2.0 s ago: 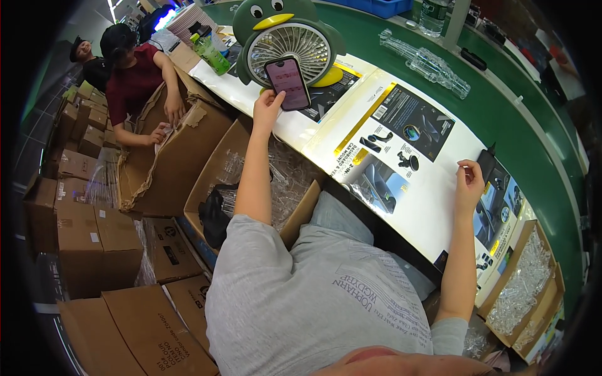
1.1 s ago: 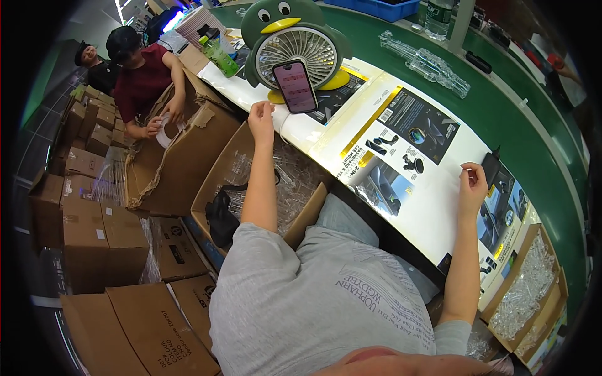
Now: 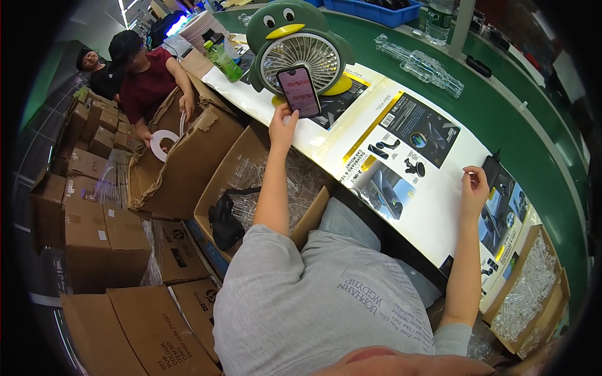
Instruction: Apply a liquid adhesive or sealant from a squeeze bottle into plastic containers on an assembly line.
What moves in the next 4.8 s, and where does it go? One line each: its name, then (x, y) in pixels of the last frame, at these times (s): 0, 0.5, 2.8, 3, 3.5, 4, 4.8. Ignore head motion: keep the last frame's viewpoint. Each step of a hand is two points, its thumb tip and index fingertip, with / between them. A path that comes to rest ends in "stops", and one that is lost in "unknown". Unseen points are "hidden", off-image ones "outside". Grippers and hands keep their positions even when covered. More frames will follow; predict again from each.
clear plastic legs piece with round rim: hidden hidden (288, 207) (305, 195) (467, 156) (477, 152) (446, 117)
left hand: (296, 111)/(289, 106) (254, 129)/(254, 127) (287, 188)/(283, 193) (290, 165)/(299, 178) (444, 164)/(445, 151) (470, 172)/(477, 149) (456, 135)/(452, 121)

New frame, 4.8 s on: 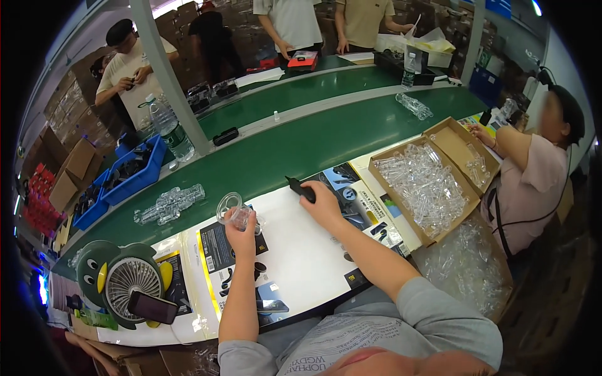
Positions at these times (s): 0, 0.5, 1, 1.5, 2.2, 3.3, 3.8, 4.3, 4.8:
black squeeze bottle: (305, 191) (311, 134) (314, 133) (335, 145) (319, 174) (313, 182) (318, 176) (315, 180) (323, 172)
clear plastic legs piece with round rim: (235, 212) (240, 210) (245, 214) (260, 219) (274, 224) stops
left hand: (253, 214)/(241, 208) (259, 215)/(245, 207) (264, 219)/(251, 211) (279, 227)/(265, 213) (291, 229)/(275, 214) (291, 230)/(275, 213) (293, 231)/(275, 214) (290, 229)/(274, 215) (288, 230)/(268, 213)
right hand: (303, 199)/(305, 186) (313, 129)/(321, 127) (313, 126)/(318, 121) (360, 115)/(339, 122) (329, 132)/(316, 156) (319, 138)/(308, 167) (325, 134)/(314, 161) (321, 137)/(310, 163) (332, 131)/(319, 157)

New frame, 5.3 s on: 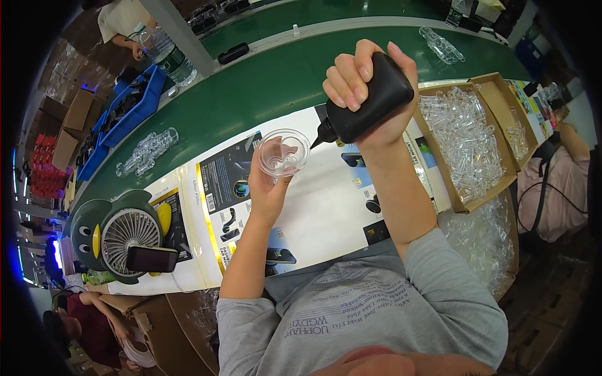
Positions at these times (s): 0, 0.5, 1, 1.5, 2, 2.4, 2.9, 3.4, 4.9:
black squeeze bottle: (368, 99) (369, 99) (371, 99) (369, 110) (374, 83) (368, 52) (362, 67) (352, 72) hidden
clear plastic legs piece with round rim: (284, 153) (285, 151) (285, 154) (284, 149) (284, 150) (276, 148) (289, 155) (286, 155) (292, 171)
left hand: (297, 167)/(276, 142) (286, 163)/(271, 137) (277, 159)/(275, 136) (278, 158)/(273, 135) (278, 157)/(273, 134) (266, 151)/(265, 131) (278, 158)/(281, 135) (277, 160)/(278, 134) (283, 172)/(289, 151)

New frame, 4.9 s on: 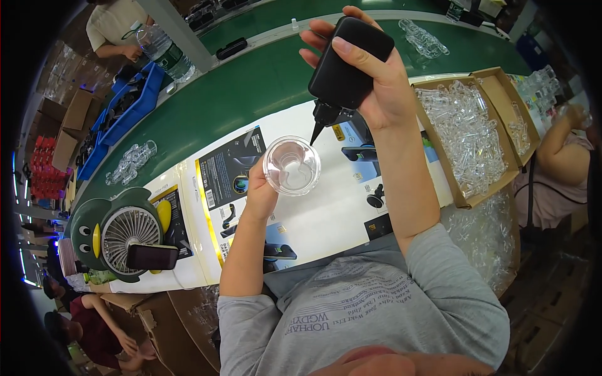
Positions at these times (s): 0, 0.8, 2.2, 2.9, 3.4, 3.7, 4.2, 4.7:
black squeeze bottle: hidden (335, 72) (302, 104) (337, 64) (306, 108) (323, 122) stops
clear plastic legs piece with round rim: (292, 166) (314, 187) (325, 200) (285, 163) (252, 144) (259, 144) (295, 127) (425, 36)
left hand: (283, 168)/(288, 146) (303, 186)/(314, 164) (314, 194)/(329, 187) (278, 151)/(294, 142) (232, 137)/(247, 124) (240, 138)/(254, 124) (284, 158)/(273, 128) (263, 137)/(276, 131)

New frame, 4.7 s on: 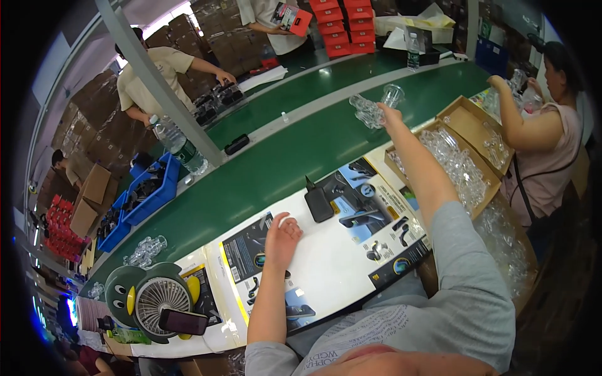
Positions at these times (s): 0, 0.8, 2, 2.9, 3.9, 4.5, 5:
clear plastic legs piece with round rim: (390, 100) (309, 117) (288, 256) (288, 258) (286, 251) stops
clear plastic figure torso with arms: (368, 112) (287, 125) (224, 246) (226, 245) (233, 243) (240, 242) (239, 240)
left hand: (275, 220)/(284, 214) (274, 221)/(283, 212) (196, 241)/(206, 222) (199, 240)/(209, 218) (206, 238)/(217, 220) stops
right hand: (376, 102)/(378, 106) (305, 139)/(305, 133) (297, 262)/(292, 261) (297, 264)/(288, 260) (293, 251)/(288, 251) stops

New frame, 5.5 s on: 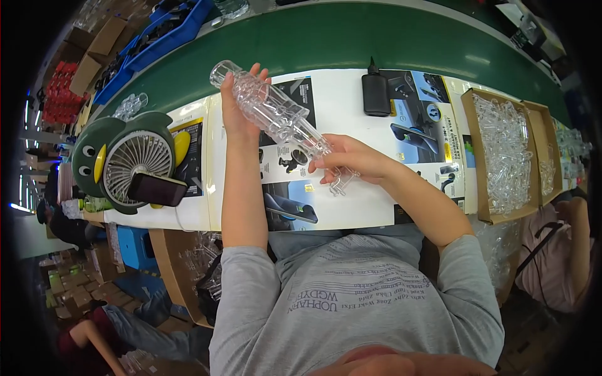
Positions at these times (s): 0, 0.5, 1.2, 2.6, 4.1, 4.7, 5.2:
clear plastic legs piece with round rim: (317, 153) (316, 156) (306, 150) (281, 44) stops
clear plastic figure torso with arms: (260, 100) (262, 103) (245, 108) (299, 0) (233, 57) stops
left hand: (225, 74)/(248, 70) (231, 76)/(249, 75) (212, 87)/(226, 67) (317, 20)/outside (174, 221)/(169, 215) (167, 188)/(164, 182) (177, 189)/(166, 182)
right hand: (317, 163)/(306, 150) (309, 161)/(304, 154) (319, 178)/(311, 142) (334, 130)/(326, 115) (338, 125)/(332, 124) (343, 118)/(338, 118) (342, 118)/(336, 118)

